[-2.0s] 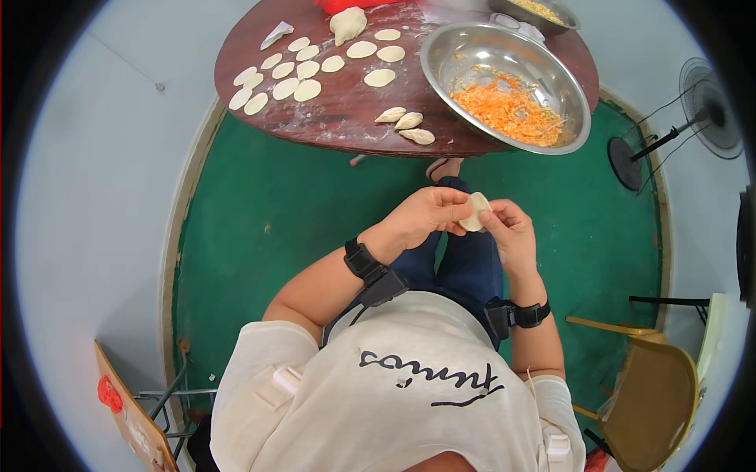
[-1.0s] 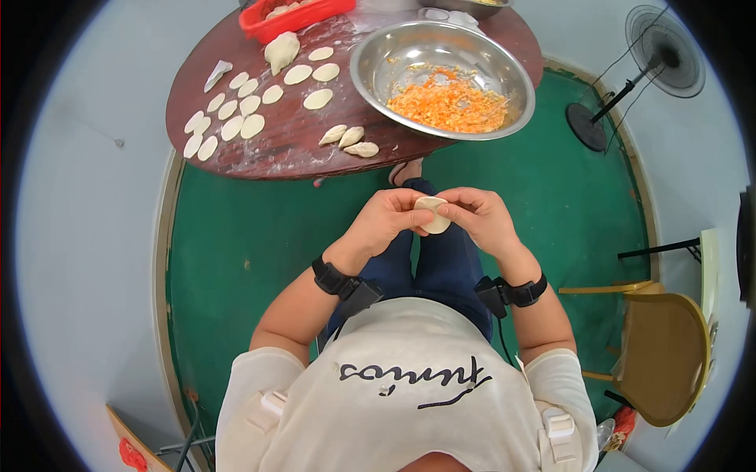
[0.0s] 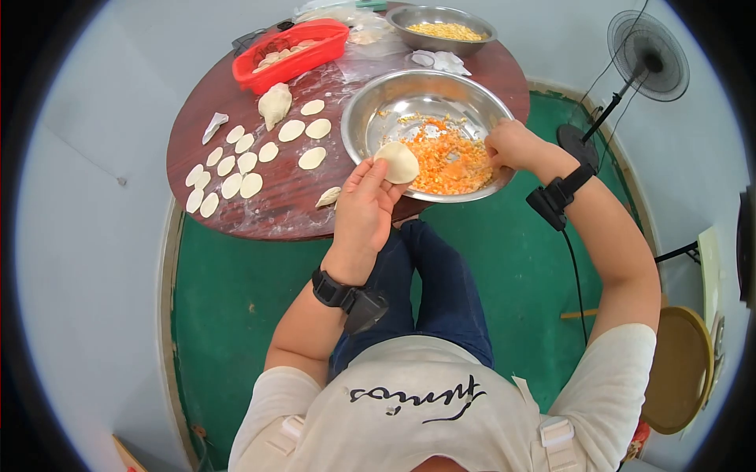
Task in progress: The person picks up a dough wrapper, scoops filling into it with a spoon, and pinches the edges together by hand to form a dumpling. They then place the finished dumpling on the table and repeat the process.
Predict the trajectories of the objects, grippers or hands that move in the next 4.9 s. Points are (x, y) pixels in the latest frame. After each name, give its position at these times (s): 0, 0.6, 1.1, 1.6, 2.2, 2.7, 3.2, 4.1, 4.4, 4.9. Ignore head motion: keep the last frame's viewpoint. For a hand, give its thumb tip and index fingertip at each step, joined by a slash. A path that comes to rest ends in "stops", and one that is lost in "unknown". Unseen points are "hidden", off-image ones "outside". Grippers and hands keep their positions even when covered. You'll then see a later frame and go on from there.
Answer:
round dough wrapper / dumpling: (397, 163) (393, 160) (399, 156) (430, 151) (432, 151) (436, 151) (439, 148) stops
clear plastic spoon: (482, 160) (460, 160) (466, 149) (459, 144) (471, 137) (471, 140) (472, 143) (477, 143) (489, 138) (496, 133)
left hand: (381, 162)/(393, 152) (377, 160)/(383, 149) (384, 158)/(395, 141) (414, 153)/(422, 144) (416, 149)/(425, 141) (420, 148)/(428, 140) (423, 145)/(432, 139) (427, 143)/(436, 137) (427, 142)/(436, 138) (430, 140)/(442, 139)
right hand: (496, 161)/(495, 156) (467, 159)/(464, 158) (484, 148)/(482, 152) (489, 152)/(480, 144) (499, 147)/(489, 142) unknown

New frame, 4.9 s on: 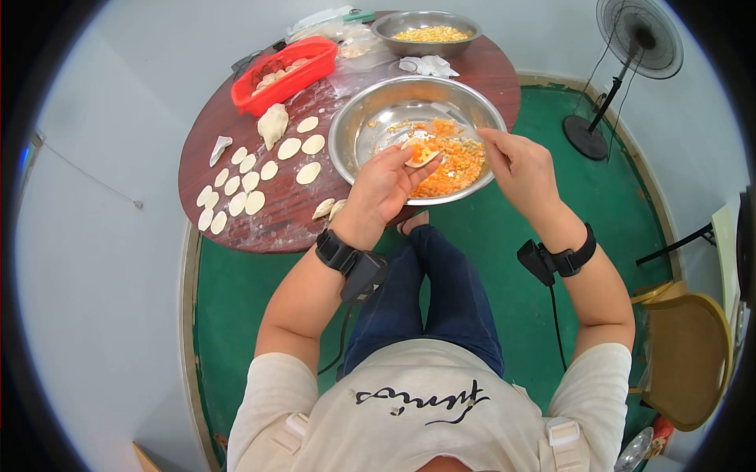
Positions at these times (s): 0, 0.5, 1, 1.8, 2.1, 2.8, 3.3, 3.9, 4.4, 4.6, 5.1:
round dough wrapper / dumpling: (419, 153) (420, 150) (486, 234) (545, 330) (531, 323) (498, 313) (467, 317) (459, 298) (448, 295) (444, 294) (446, 303)
clear plastic spoon: (468, 130) (465, 151) hidden hidden hidden hidden hidden hidden hidden hidden hidden
left hand: (406, 145)/(419, 143) (406, 144)/(421, 142) (477, 221)/(490, 220) (551, 318)/(554, 317) (534, 312)/(541, 310) (500, 304)/(511, 303) (467, 309)/(479, 306) (461, 290)/(468, 289) (450, 286)/(457, 289) (447, 286)/(454, 289) (448, 298)/(451, 298)
right hand: (491, 144)/(484, 135) (483, 158)/(480, 150) (495, 263)/(501, 243) (548, 344)/(555, 337) (536, 338)/(542, 330) (509, 320)/(515, 313) (482, 324)/(483, 319) (469, 311)/(473, 298) (459, 301)/(461, 293) (456, 299)/(459, 294) (458, 302)/(459, 302)

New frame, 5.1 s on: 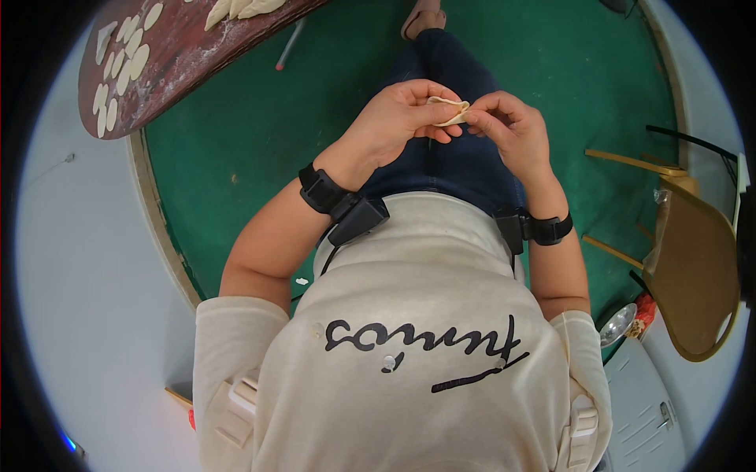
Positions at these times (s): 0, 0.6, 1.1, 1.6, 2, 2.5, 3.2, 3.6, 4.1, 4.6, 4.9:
round dough wrapper / dumpling: (450, 112) (447, 120) (444, 115) (446, 121) (445, 124) (450, 124) stops
left hand: (456, 104)/(459, 104) (456, 112)/(458, 112) (453, 101)/(456, 107) (453, 107)/(454, 112) (456, 117)/(451, 116) (456, 115)/(454, 115) (454, 113)/(453, 114) (453, 118)/(452, 119) (452, 119)/(449, 116) stops
right hand: (469, 112)/(470, 111) (465, 120)/(467, 117) (459, 122)/(463, 113) (462, 122)/(463, 121) (458, 127)/(458, 118) (464, 121)/(464, 120) (458, 124)/(463, 118) (462, 128)/(465, 128) (459, 127)/(458, 117) (461, 126)/(463, 119) (459, 129)/(462, 122)

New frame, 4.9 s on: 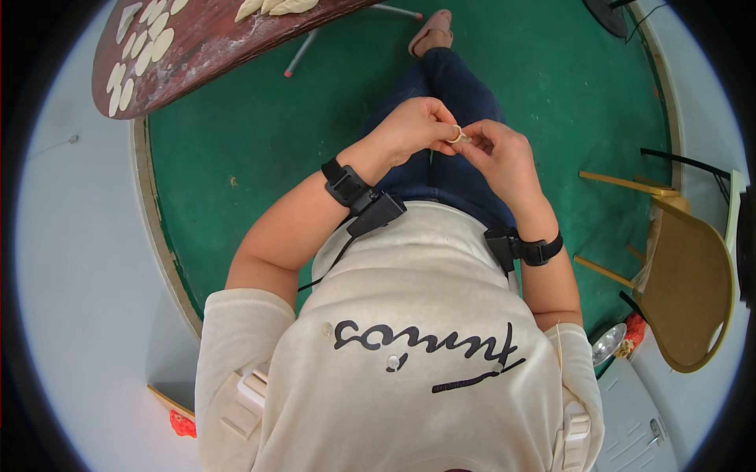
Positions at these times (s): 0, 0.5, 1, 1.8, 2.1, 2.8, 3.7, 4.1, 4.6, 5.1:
right hand: (464, 142)/(467, 136) (468, 141)/(469, 137) (472, 141)/(472, 130) (471, 137)/(472, 134) (469, 135)/(471, 133) (471, 136)/(470, 127) (469, 134)/(472, 135) (472, 133)/(476, 131) (472, 135)/(473, 131) (480, 129)/(475, 123)

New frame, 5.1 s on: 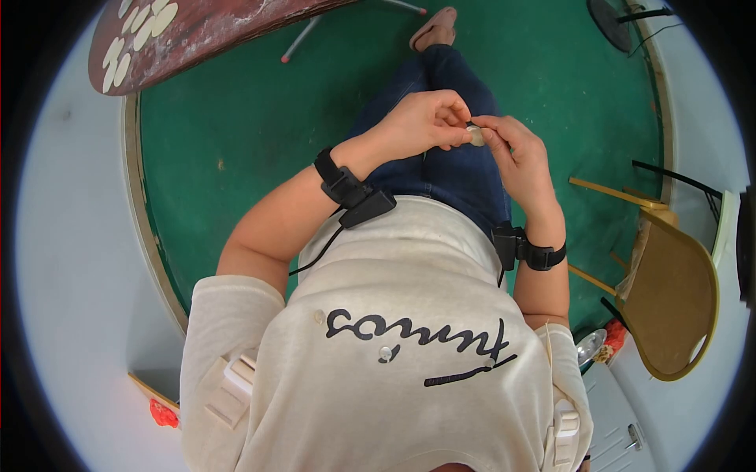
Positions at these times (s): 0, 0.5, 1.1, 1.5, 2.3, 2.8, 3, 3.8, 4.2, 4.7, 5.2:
round dough wrapper / dumpling: (475, 136) (479, 118) (489, 124) (489, 125) (485, 127) (488, 129) (485, 127) (479, 122) stops
left hand: (467, 132)/(468, 128) (460, 113)/(469, 108) (471, 119)/(479, 111) (474, 120)/(481, 112) (471, 122)/(479, 114) (467, 123)/(477, 116) (468, 120)/(478, 111) (457, 115)/(467, 105) (462, 128)/(475, 115) (461, 130)/(470, 120) (459, 120)/(469, 100)
right hand: (486, 131)/(481, 124) (495, 133)/(502, 114) (496, 133)/(497, 119) (500, 134)/(499, 125) (501, 133)/(496, 121) (503, 130)/(497, 111) (494, 139)/(493, 116) (484, 137)/(494, 118) (475, 136)/(485, 117) stops

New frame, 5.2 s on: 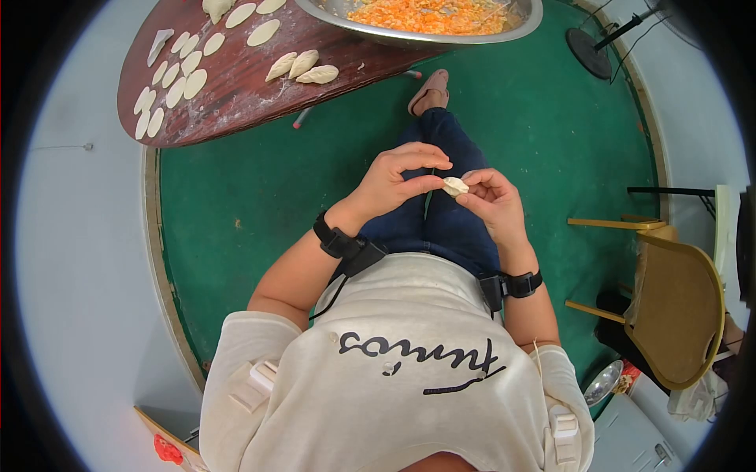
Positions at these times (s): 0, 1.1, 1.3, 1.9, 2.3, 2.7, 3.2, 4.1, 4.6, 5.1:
round dough wrapper / dumpling: (455, 185) (312, 101) (252, 65) (254, 70) (261, 70) (260, 73) (263, 72) (262, 71) (257, 69) (255, 63)
left hand: (442, 184)/(449, 167) (307, 111)/(300, 90) (248, 66)/(243, 60) (245, 74)/(241, 67) (264, 71)/(256, 60) (257, 65)/(253, 59) (260, 79)/(255, 65) (248, 84)/(247, 68) (246, 74)/(247, 64) (253, 36)/(249, 35)
right hand: (462, 197)/(468, 181) (455, 188)/(456, 172) (459, 178)/(458, 167) (466, 171)/(464, 163) (468, 175)/(467, 166) stops

